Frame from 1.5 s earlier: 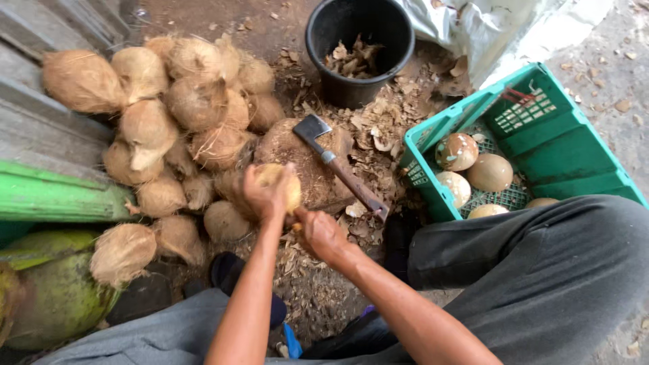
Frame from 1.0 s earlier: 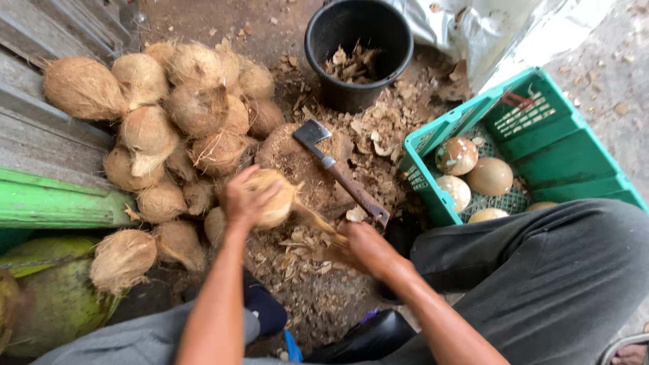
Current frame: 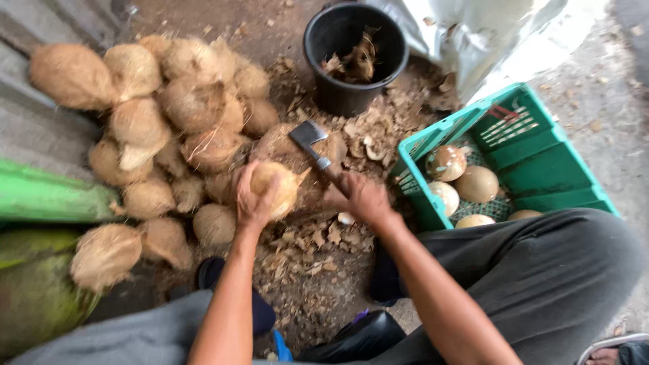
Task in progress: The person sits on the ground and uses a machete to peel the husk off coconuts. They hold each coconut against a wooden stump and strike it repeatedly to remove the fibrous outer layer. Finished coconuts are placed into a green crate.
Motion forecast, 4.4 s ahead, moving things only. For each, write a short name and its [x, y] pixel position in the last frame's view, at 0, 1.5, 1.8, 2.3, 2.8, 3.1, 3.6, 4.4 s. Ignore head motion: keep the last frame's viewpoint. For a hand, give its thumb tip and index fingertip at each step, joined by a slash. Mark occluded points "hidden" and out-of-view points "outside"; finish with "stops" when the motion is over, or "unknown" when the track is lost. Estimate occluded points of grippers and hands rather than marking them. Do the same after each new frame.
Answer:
wooden-handled machete: [327, 167] [324, 206] [317, 214] [322, 213] stops
small pale round coconut: [272, 191] [270, 188] [268, 187] [268, 195] [275, 181] [280, 184] [284, 183] [277, 189]
left hand: [277, 177]/[258, 161] [259, 159]/[257, 166] [259, 159]/[254, 168] [270, 171]/[232, 174] [292, 185]/[261, 155] [295, 190]/[269, 161] [303, 195]/[287, 170] [298, 209]/[261, 164]
right hand: [330, 191]/[346, 155] [313, 217]/[327, 230] [309, 221]/[317, 232] [309, 225]/[319, 234] [311, 225]/[321, 233] [312, 226]/[323, 234] stops

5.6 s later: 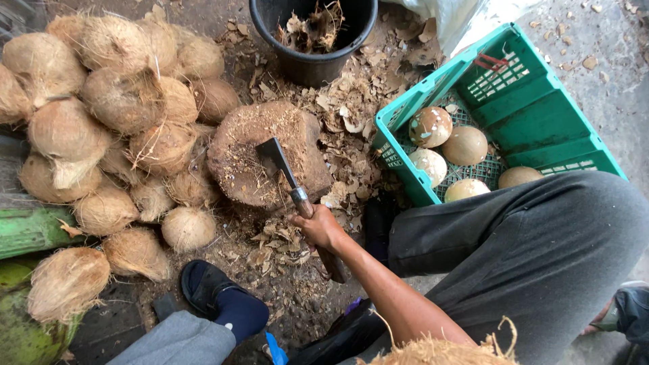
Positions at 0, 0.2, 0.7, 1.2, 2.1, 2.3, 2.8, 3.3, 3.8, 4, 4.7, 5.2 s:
wooden-handled machete: [301, 199] [301, 200] [300, 202] [298, 198] [289, 188] [276, 190] [334, 166] [323, 168] [337, 167] [320, 167] [295, 187] [302, 168]
small pale round coconut: [436, 355] [438, 352] [271, 121] [254, 87] [250, 80] stops
brown fibrous coconut: [122, 98] [122, 98] [122, 98] [122, 98] [128, 102] [126, 110] [237, 170] [244, 165] [254, 164] [253, 167] [242, 176] [239, 177]
left hand: outside/[404, 315] [435, 361]/[404, 290] [306, 143]/[244, 76] [274, 104]/[242, 58] [164, 122]/[94, 69] [169, 122]/[92, 81] [259, 170]/[218, 140] [217, 139]/[226, 146] [239, 140]/[233, 141] [245, 139]/[235, 138] [247, 155]/[221, 149] [232, 152]/[222, 162]
right hand: [289, 217]/[303, 225] [289, 219]/[302, 226] [285, 220]/[293, 228] [283, 228]/[300, 237] [281, 215]/[290, 222] [272, 217]/[288, 222] [318, 179]/[323, 178] [303, 186]/[308, 192] [313, 180]/[317, 194] [308, 184]/[316, 195] [290, 206]/[300, 213] [289, 187]/[300, 199]

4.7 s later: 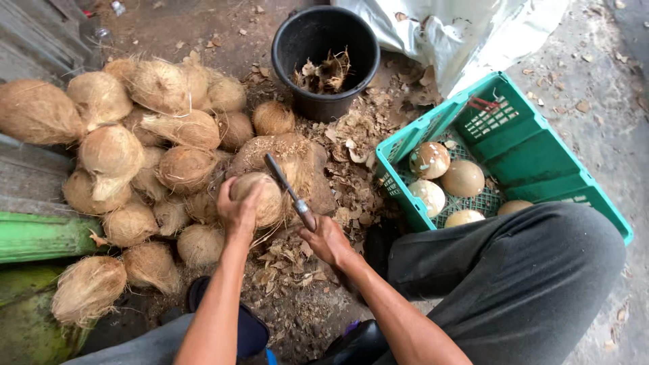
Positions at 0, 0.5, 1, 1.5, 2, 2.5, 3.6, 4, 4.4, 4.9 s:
wooden-handled machete: [303, 210] [309, 191] [317, 195] [307, 170] [279, 186] [279, 186] [279, 186] [280, 177] [282, 213] [279, 228]
brown fibrous coconut: [257, 200] [253, 200] [256, 194] [247, 205] [244, 208] [228, 208] [246, 195] stops
tuft of coconut husk: [291, 167] [291, 167] [291, 167] [291, 167] [291, 167] [284, 176] [299, 65] stops
stringy piece of coconut husk: hidden hidden hidden hidden hidden hidden [325, 152] [309, 38] stops
left hand: [262, 181]/[240, 175] [249, 178]/[240, 187] [250, 176]/[237, 181] [226, 184]/[233, 189] [235, 189]/[222, 179] [238, 198]/[219, 188] [232, 177]/[222, 196] [228, 175]/[221, 183] [227, 175]/[229, 187] [228, 177]/[236, 187]
right hand: [298, 230]/[307, 237] [298, 211]/[308, 222] [302, 216]/[309, 227] [310, 190]/[317, 195] [266, 183]/[282, 163] [278, 170]/[268, 171] [303, 168]/[317, 135] [296, 196]/[302, 180] [296, 217]/[304, 223] [287, 216]/[297, 229]

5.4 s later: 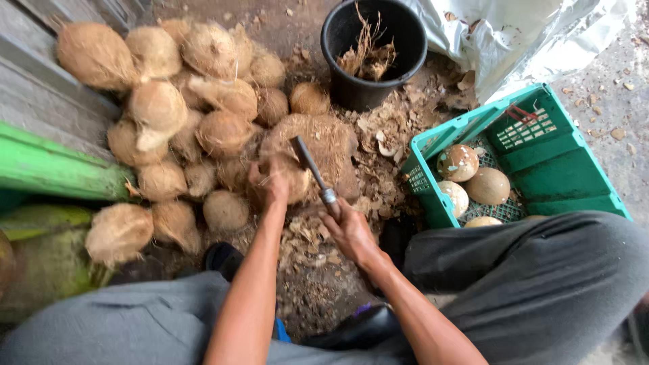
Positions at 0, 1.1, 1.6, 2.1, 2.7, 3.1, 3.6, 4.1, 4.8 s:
wooden-handled machete: [331, 201] [335, 201] [333, 200] [334, 191] [333, 184] [338, 184] [340, 169] [337, 174] [326, 183]
right hand: [322, 209]/[325, 210] [322, 215]/[331, 220] [318, 203]/[327, 213] [322, 203]/[325, 211] [327, 196]/[328, 207] [324, 198]/[328, 204] [324, 189]/[329, 200] [318, 192]/[322, 203] [313, 199]/[322, 208]

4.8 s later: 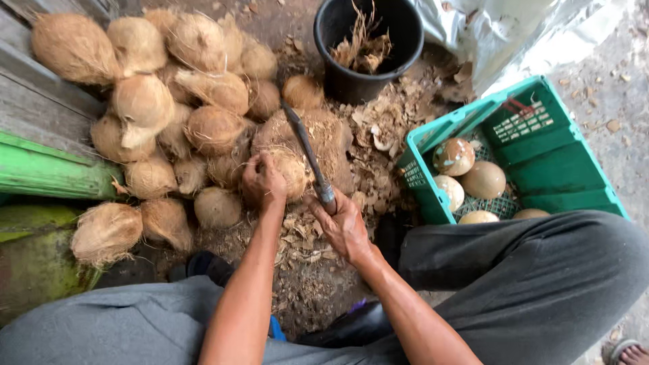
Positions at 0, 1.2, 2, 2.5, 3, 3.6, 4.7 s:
wooden-handled machete: [327, 196] [351, 177] [334, 196] [318, 203] [325, 203] [354, 182] [317, 209]
brown fibrous coconut: [280, 174] [278, 174] [280, 175] [262, 183] [267, 180] [274, 179] [279, 188]
left hand: [263, 154]/[266, 160] [258, 150]/[265, 159] [264, 153]/[267, 161] [243, 161]/[244, 173] [250, 152]/[258, 167] [260, 159]/[264, 162] [272, 164]/[267, 162]
right hand: [312, 205]/[320, 213] [327, 187]/[334, 201] [318, 200]/[317, 207] [306, 213]/[316, 226] [314, 212]/[325, 225] [328, 196]/[328, 211] [307, 215]/[314, 218]

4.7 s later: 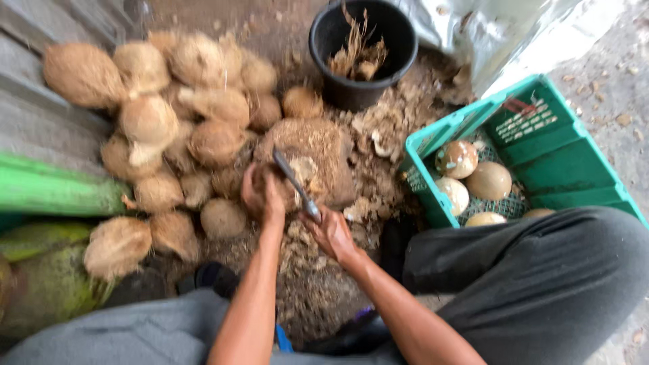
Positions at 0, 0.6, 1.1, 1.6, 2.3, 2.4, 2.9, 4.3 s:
wooden-handled machete: [312, 210] [319, 200] [328, 198] [314, 204] [331, 189] [338, 186] [315, 202] [346, 171]
brown fibrous coconut: [274, 190] [273, 184] [265, 185] [264, 184] [271, 178] [271, 175] [267, 178] [274, 174]
left hand: [265, 166]/[261, 165] [272, 160]/[267, 162] [260, 165]/[258, 163] [255, 160]/[253, 163] [256, 156]/[263, 164] [254, 151]/[262, 160] [254, 153]/[259, 163] [263, 151]/[265, 158]
right hand: [302, 216]/[310, 219] [307, 208]/[311, 218] [318, 215]/[319, 221] [304, 217]/[311, 225] [314, 202]/[318, 215] [312, 199]/[317, 212] [304, 213]/[310, 226] [322, 184]/[330, 204]

